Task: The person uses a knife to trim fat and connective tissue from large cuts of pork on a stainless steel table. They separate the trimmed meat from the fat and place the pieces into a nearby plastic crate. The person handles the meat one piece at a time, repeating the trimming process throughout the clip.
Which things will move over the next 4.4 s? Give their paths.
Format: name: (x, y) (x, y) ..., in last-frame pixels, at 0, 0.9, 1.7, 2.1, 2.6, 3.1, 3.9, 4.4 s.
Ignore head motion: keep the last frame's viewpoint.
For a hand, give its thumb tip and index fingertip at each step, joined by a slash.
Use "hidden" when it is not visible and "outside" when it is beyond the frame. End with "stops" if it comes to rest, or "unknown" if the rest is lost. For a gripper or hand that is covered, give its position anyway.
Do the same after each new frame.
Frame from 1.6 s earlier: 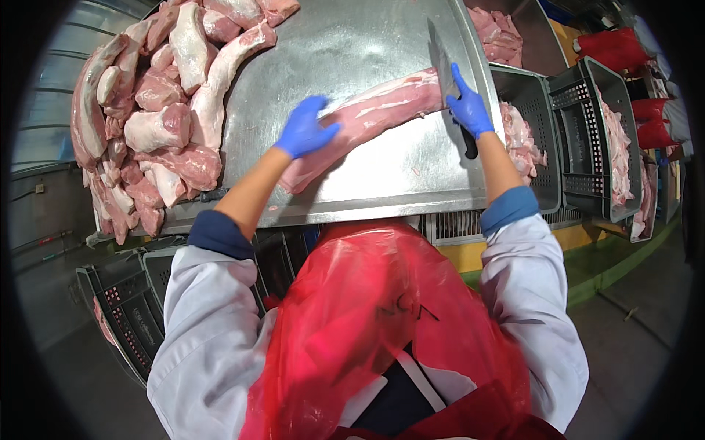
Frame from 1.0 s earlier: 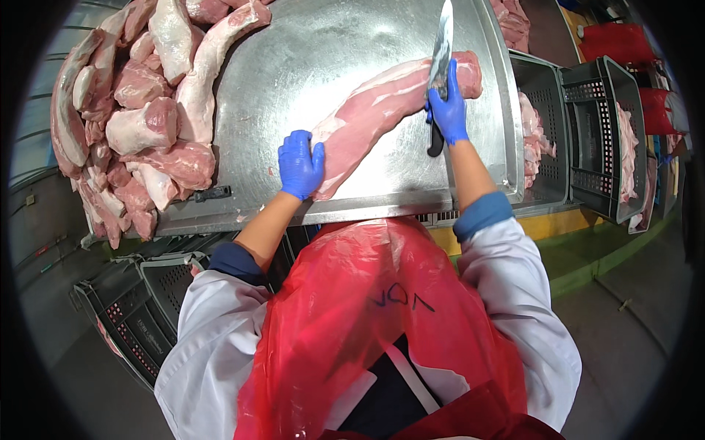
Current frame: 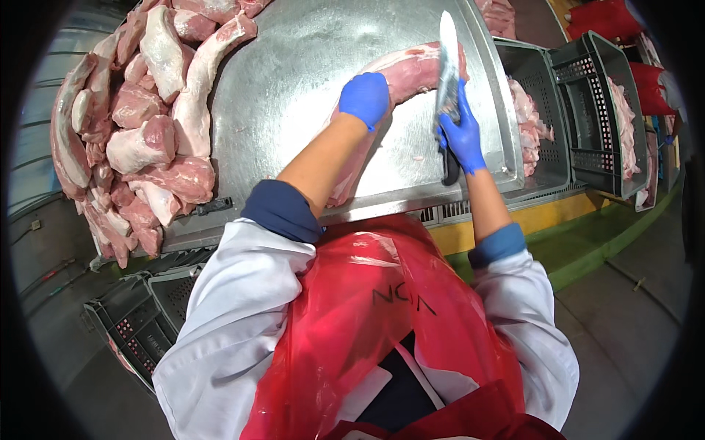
large black-handled knife: (448, 99) (391, 137) (350, 141) (349, 171) (344, 193) (291, 207) (462, 106) (435, 74)
long lean pork loin: (380, 104) (354, 117) (354, 117) (354, 117) (354, 117) (354, 117) (354, 117) (370, 105)
thin pork trimming strip: hidden (362, 79) (329, 86) (277, 114) (209, 178) (157, 261) hidden hidden
left hand: (389, 93)/(379, 87) (367, 53)/(360, 56) (328, 45)/(322, 46) (253, 58)/(255, 62) (149, 138)/(164, 146) (95, 352)/(85, 329) (196, 218)/(180, 208) (337, 148)/(330, 132)
right hand: (443, 116)/(459, 84) (388, 142)/(382, 102) (355, 154)/(351, 116) (355, 182)/(345, 141) (347, 197)/(332, 162) (304, 207)/(280, 186) (462, 111)/(464, 77) (433, 94)/(442, 63)

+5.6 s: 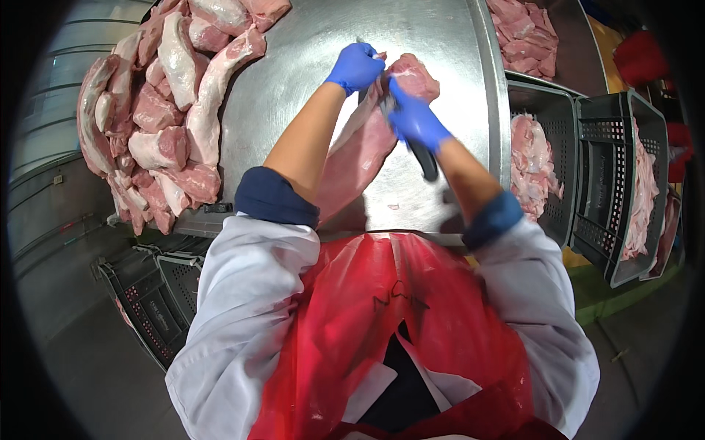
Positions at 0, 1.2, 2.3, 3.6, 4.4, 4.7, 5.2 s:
large black-handled knife: (393, 115) (361, 120) (293, 225) (441, 88) (407, 118) (405, 153) (382, 151)
long lean pork loin: (369, 143) (345, 160) (345, 160) (394, 138) (372, 132) (365, 136) (357, 150)
thin pork trimming strip: (377, 75) (330, 134) (179, 238) hidden hidden hidden hidden
left hand: (387, 59)/(375, 69) (332, 130)/(330, 115) (163, 244)/(147, 226) (407, 87)/(403, 85) (390, 81)/(379, 89) (381, 76)/(375, 82) (362, 81)/(365, 80)
right hand: (396, 122)/(392, 87) (361, 132)/(368, 96) (304, 237)/(291, 209) (437, 100)/(460, 70) (409, 127)/(411, 90) (403, 145)/(403, 106) (380, 160)/(380, 122)

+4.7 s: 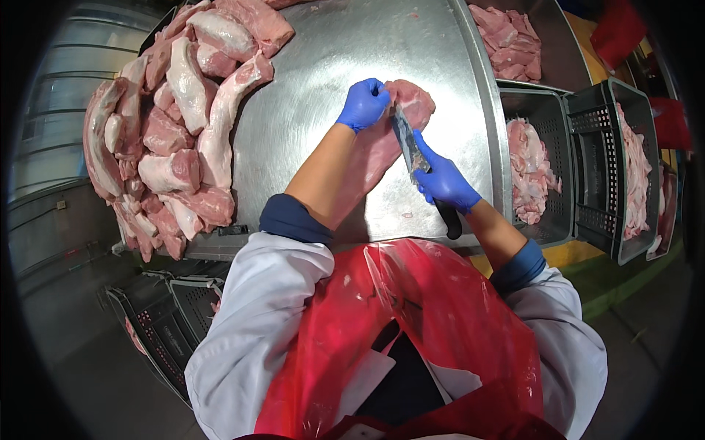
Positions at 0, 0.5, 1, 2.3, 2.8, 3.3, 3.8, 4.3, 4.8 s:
large black-handled knife: (416, 163) (395, 162) (381, 166) (480, 186) (484, 172) (480, 172) (481, 170) (478, 166) (490, 161)
long lean pork loin: (374, 152) (366, 165) (366, 165) (394, 137) (468, 36) hidden hidden hidden hidden
long fat-covered pork loin: (220, 115) (220, 115) (220, 115) (220, 115) (220, 115) (236, 127) (347, 127) (324, 124) (365, 106)
thin pork trimming strip: hidden (374, 127) (174, 292) hidden hidden hidden hidden hidden hidden
left hand: (390, 92)/(385, 99) (379, 95)/(381, 95) (150, 321)/(142, 308) (408, 105)/(371, 67) (408, 12)/(407, 7) (284, 99)/(272, 86) (374, 187)/(383, 163) (328, 85)/(327, 82) (344, 147)/(342, 109)
right hand: (414, 155)/(412, 119) (395, 170)/(391, 135) (390, 181)/(379, 144) (476, 192)/(491, 159) (478, 192)/(492, 163) (480, 194)/(492, 164) (480, 191)/(497, 163) (472, 177)/(494, 152) (478, 178)/(499, 158)

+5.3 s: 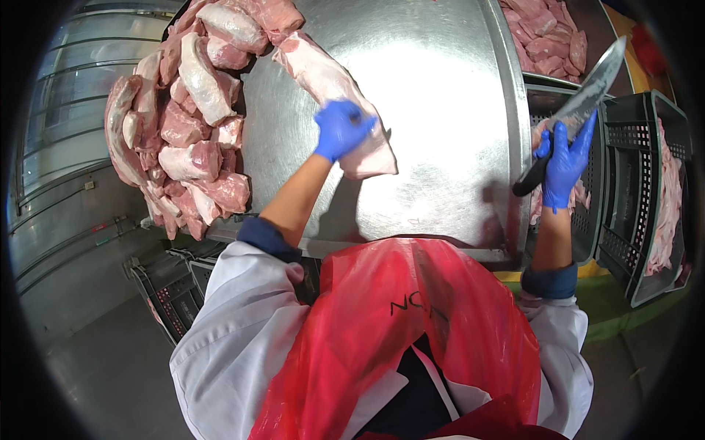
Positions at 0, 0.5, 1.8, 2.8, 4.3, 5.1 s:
large black-handled knife: (567, 119) (468, 72) (382, 97) (386, 140) (517, 191) (458, 151)
long fat-covered pork loin: (339, 101) (326, 110) (350, 102) (358, 113) (333, 119) (333, 119)
left hand: (373, 124)/(355, 115) (313, 69)/(313, 65) (354, 60)/(326, 34) (364, 119)/(339, 90) (393, 123)/(384, 105) (254, 254)/(237, 245)
right hand: (551, 124)/(580, 106) (457, 79)/(485, 56) (384, 98)/(388, 65) (387, 141)/(388, 105) (517, 206)/(531, 160) (464, 172)/(463, 124)

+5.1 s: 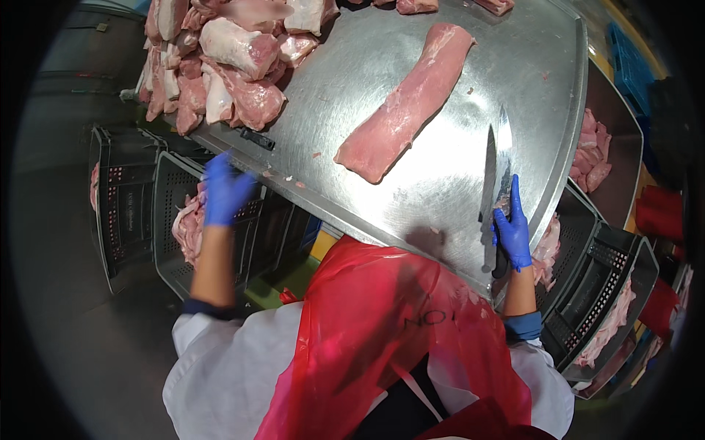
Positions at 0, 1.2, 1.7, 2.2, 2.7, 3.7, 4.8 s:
large black-handled knife: (502, 192) (514, 265) (513, 249) (479, 108) (475, 149) (432, 142) (370, 175)
long fat-covered pork loin: (410, 104) (410, 142) (411, 119) (406, 138) (407, 138) (396, 129) (396, 129)
long strip of pork fat: hidden hidden hidden hidden (449, 100) (433, 103) (361, 146)
left hand: (249, 180)/(235, 160) (450, 140)/(456, 109) (471, 120)/(468, 116) (461, 98)/(454, 99) (460, 88)/(455, 90) (429, 58)/(431, 54) outside
right hand: (498, 211)/(517, 176) (505, 273)/(534, 252) (507, 253)/(532, 230) (478, 124)/(491, 97) (478, 151)/(471, 118) (434, 149)/(424, 116) (388, 188)/(374, 160)

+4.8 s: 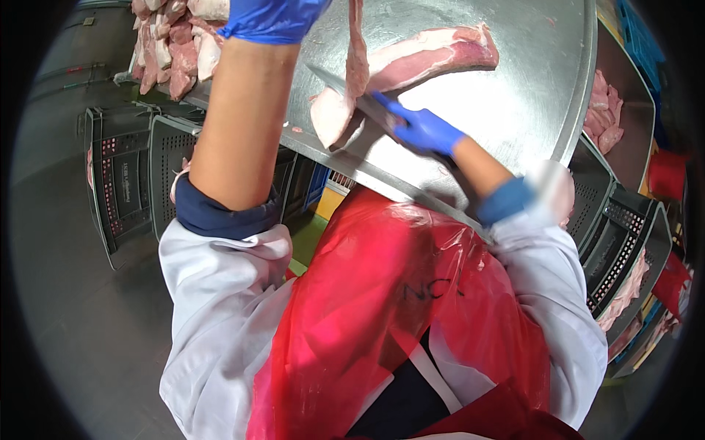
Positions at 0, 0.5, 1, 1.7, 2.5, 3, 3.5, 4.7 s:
large black-handled knife: (374, 112) (365, 140) (361, 155) (504, 60) (518, 130) (472, 40) (480, 91) (407, 72)
long fat-covered pork loin: (397, 68) (397, 68) (401, 69) (406, 71) (407, 82) (404, 75) (385, 86) (385, 86)
long strip of pork fat: (356, 55) (473, 69) (616, 134) hidden hidden hidden hidden hidden
right hand: (393, 126)/(379, 97) (378, 146)/(357, 106) (363, 161)/(344, 116) (497, 66)/(519, 45) (510, 150)/(531, 119) (472, 48)/(480, 23) (486, 103)/(472, 65) (414, 82)/(409, 52)

